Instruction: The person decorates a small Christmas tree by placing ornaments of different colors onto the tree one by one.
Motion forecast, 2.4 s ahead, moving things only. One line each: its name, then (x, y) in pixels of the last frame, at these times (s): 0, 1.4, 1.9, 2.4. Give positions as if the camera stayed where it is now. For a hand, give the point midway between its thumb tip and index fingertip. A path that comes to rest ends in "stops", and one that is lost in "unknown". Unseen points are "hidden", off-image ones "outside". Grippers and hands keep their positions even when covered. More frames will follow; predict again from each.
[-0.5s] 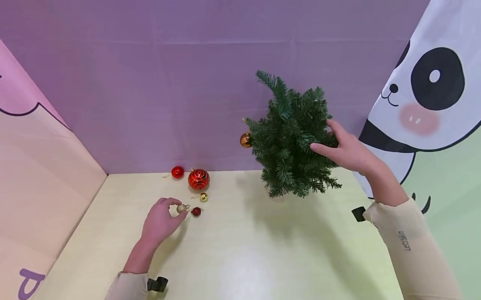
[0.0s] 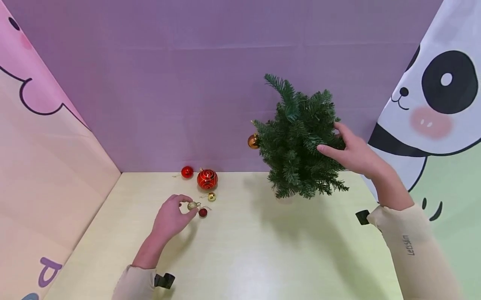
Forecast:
small glittery gold ball ornament: (192, 206) (211, 187) (220, 170) (229, 160)
left hand: (190, 204) (209, 186) (217, 172) (227, 162)

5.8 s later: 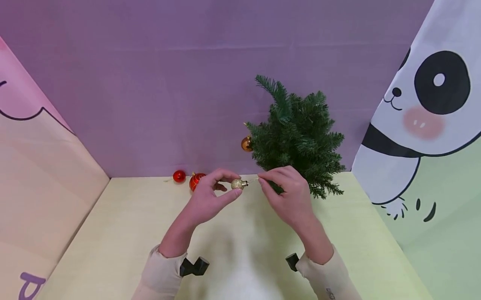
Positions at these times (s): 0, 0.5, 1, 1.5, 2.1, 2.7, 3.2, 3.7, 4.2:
small glittery gold ball ornament: (237, 184) (266, 195) (256, 208) (247, 202) (249, 201) (246, 205) (246, 196) (245, 192) (247, 182)
left hand: (234, 184) (235, 188) (242, 194) (244, 195) (242, 192) (239, 191) (240, 189) (242, 181) (242, 169)
right hand: (252, 177) (247, 186) (245, 190) (244, 193) (245, 194) (241, 195) (242, 186) (242, 177) (247, 170)

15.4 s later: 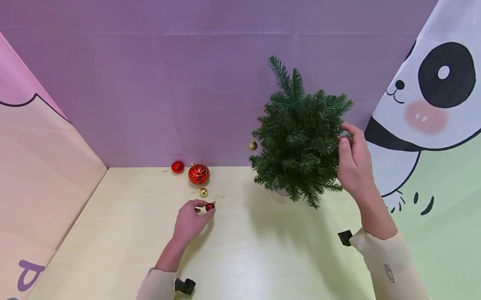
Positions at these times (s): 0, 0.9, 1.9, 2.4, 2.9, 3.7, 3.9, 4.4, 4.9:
small dark red ball ornament: (210, 207) (221, 201) (231, 196) (240, 200) (241, 204) (239, 211) (238, 211) (238, 208) (243, 206)
left hand: (206, 206) (216, 200) (228, 197) (236, 201) (238, 204) (236, 211) (235, 211) (234, 208) (237, 206)
right hand: (332, 132) (321, 162) (259, 193) (246, 195) (241, 197) (238, 202) (240, 199) (242, 193) (243, 189)

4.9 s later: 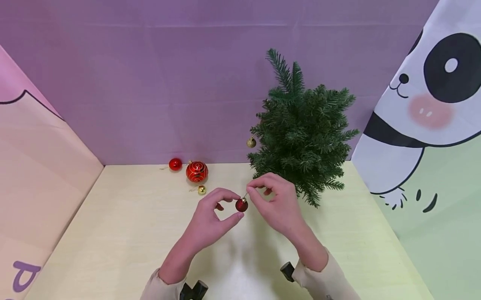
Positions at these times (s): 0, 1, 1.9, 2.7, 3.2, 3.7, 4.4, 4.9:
small dark red ball ornament: (241, 205) (250, 208) (245, 196) (251, 179) stops
left hand: (235, 205) (245, 194) (239, 188) (244, 169) (245, 164) (247, 163) stops
right hand: (241, 188) (242, 191) (247, 188) (252, 169) (253, 166) (257, 165) (256, 169) (255, 172)

